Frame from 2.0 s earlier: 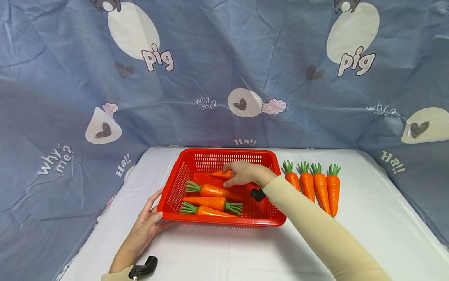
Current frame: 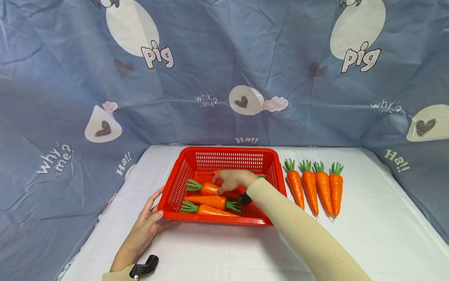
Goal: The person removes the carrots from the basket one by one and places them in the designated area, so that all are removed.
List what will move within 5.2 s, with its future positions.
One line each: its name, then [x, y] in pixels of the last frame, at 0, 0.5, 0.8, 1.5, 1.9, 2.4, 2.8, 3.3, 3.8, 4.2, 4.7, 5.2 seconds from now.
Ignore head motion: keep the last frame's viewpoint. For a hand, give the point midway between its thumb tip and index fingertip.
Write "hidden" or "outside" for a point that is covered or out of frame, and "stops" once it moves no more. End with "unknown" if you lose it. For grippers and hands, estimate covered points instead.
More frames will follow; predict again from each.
orange toy carrot with green top: [215, 190] [215, 189] [215, 190] [217, 190] [218, 189] [222, 184] [226, 180] [232, 176] [240, 172] [251, 170] [259, 172] [272, 177]
right hand: [209, 189] [209, 190] [209, 189] [212, 189] [213, 189] [215, 182] [219, 178] [224, 172] [235, 169] [245, 165] [255, 168] [266, 170]

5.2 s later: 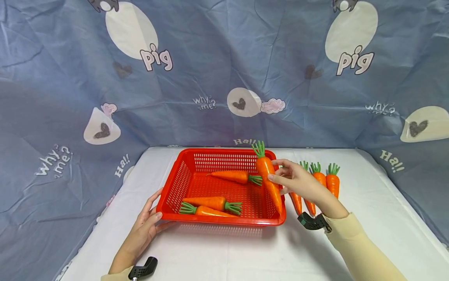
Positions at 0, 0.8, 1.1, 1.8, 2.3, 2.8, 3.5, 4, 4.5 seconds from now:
orange toy carrot with green top: [269, 177] [291, 188] [299, 194] [312, 215] [313, 232] [316, 245] [314, 251] stops
right hand: [264, 170] [288, 181] [296, 186] [308, 205] [309, 222] [311, 234] [310, 243] stops

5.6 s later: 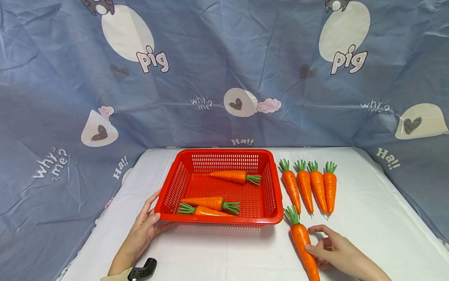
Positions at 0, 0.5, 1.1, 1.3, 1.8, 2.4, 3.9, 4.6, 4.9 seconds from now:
orange toy carrot with green top: [303, 245] [301, 243] [300, 242] [300, 242] [293, 246] stops
right hand: [302, 239] [299, 236] [299, 234] [299, 234] [302, 230] [297, 210] [215, 196] [208, 199] [209, 194]

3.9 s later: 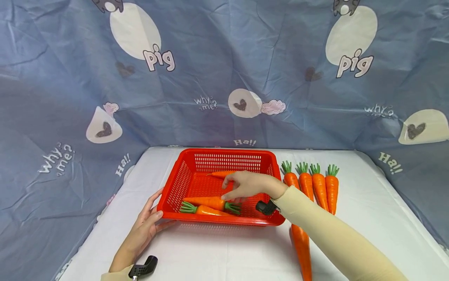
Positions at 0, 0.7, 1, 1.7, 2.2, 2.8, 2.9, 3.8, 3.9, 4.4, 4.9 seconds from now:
orange toy carrot with green top: [210, 202] [211, 199] [211, 194] [210, 190] stops
right hand: [218, 196] [211, 199] [211, 194] [209, 187] [214, 179] [215, 178] [213, 179] [205, 202] [205, 205] [206, 212] [206, 212]

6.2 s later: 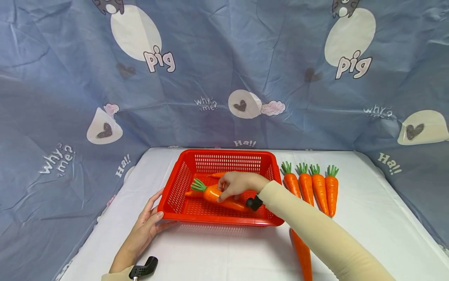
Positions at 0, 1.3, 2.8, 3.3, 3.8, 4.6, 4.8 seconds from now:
orange toy carrot with green top: [219, 197] [229, 180] [247, 181] [254, 181] [260, 186] [280, 197] [286, 201]
right hand: [215, 199] [224, 181] [243, 180] [249, 181] [256, 185] [276, 194] [281, 198]

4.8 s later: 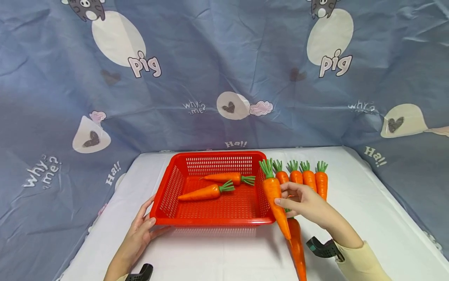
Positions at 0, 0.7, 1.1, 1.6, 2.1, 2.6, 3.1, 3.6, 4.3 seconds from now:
orange toy carrot with green top: [276, 199] [295, 212] [305, 220] [310, 231] [313, 237] [312, 239] [311, 240] stops
right hand: [271, 196] [293, 210] [302, 217] [307, 227] [309, 232] [308, 235] [306, 236] [305, 236] [304, 233]

